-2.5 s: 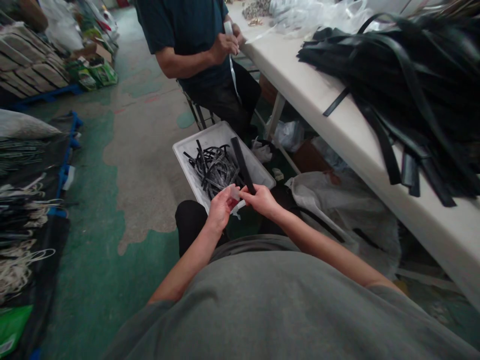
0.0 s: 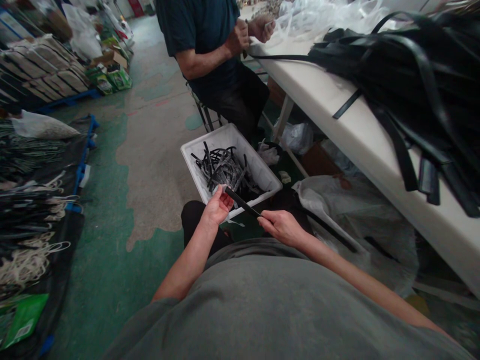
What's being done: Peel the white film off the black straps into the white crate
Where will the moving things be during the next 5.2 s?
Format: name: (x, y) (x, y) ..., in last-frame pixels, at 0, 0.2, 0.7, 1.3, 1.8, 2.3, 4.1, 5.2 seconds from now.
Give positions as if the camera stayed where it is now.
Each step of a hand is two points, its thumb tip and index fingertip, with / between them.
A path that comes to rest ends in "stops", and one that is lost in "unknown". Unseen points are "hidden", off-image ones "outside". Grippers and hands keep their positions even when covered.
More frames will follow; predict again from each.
black strap: (244, 205) (245, 204) (249, 195) (253, 199) (251, 197) (245, 207) (276, 191) (218, 166)
translucent white film sleeve: (222, 192) (225, 193) (227, 181) (230, 191) (240, 189) (240, 194) hidden hidden
left hand: (221, 186)/(225, 189) (235, 192)/(238, 193) (243, 189)/(243, 191) (241, 191)/(240, 189) (248, 192)/(247, 191) (245, 191)/(245, 190) unknown
right hand: (259, 219)/(268, 229) (254, 211)/(258, 222) (255, 199)/(249, 184) (260, 201)/(251, 183) (261, 199)/(252, 186) (261, 205)/(251, 204) (289, 175)/(277, 180) (263, 217)/(256, 208)

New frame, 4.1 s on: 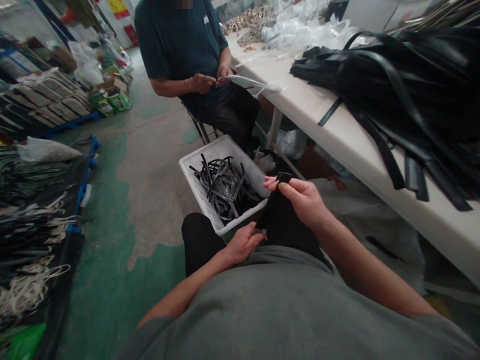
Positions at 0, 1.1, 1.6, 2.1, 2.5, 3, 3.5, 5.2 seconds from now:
black strap: (273, 198) (216, 176) (216, 176) (215, 183) (217, 173) hidden hidden hidden
right hand: (278, 183)/(268, 188) (262, 224)/(255, 216) (233, 196)/(230, 196) (212, 183)/(214, 185) (215, 168)/(215, 170) (240, 204)/(241, 196) (350, 261)/(340, 252) (253, 197)/(246, 209)

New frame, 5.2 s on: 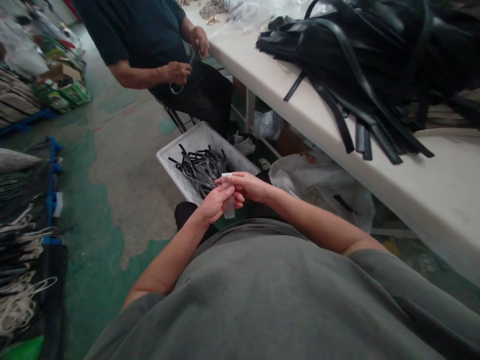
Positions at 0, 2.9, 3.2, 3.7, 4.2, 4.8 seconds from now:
translucent white film sleeve: (228, 195) (225, 182) (227, 168) (183, 183) (206, 181) (198, 179)
small bunch of black straps: hidden outside outside (221, 185) (250, 201) (234, 194)
left hand: (235, 186)/(239, 189) (232, 183)/(232, 182) (227, 165)/(235, 162) (185, 169)/(188, 172) (220, 175)/(223, 174) (205, 174)/(207, 173)
right hand: (225, 176)/(220, 188) outside (226, 39)/(233, 29) (247, 198)/(252, 192) (268, 227)/(264, 219) (247, 210)/(245, 214)

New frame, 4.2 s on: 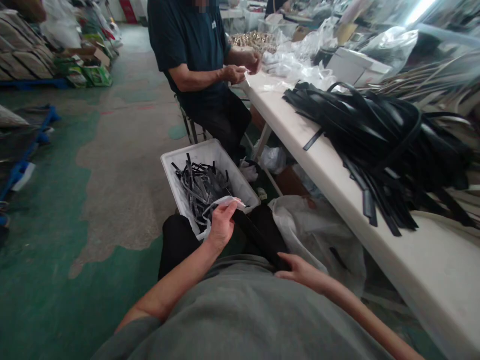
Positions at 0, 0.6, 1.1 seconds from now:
translucent white film sleeve: (220, 206) (214, 202) (240, 214)
small bunch of black straps: (259, 238) (244, 227) (253, 228)
left hand: (236, 204)/(238, 203) (222, 199)/(223, 198) (249, 214)/(248, 214)
right hand: (270, 272)/(265, 260) (255, 249)/(248, 250) (247, 227)/(247, 236)

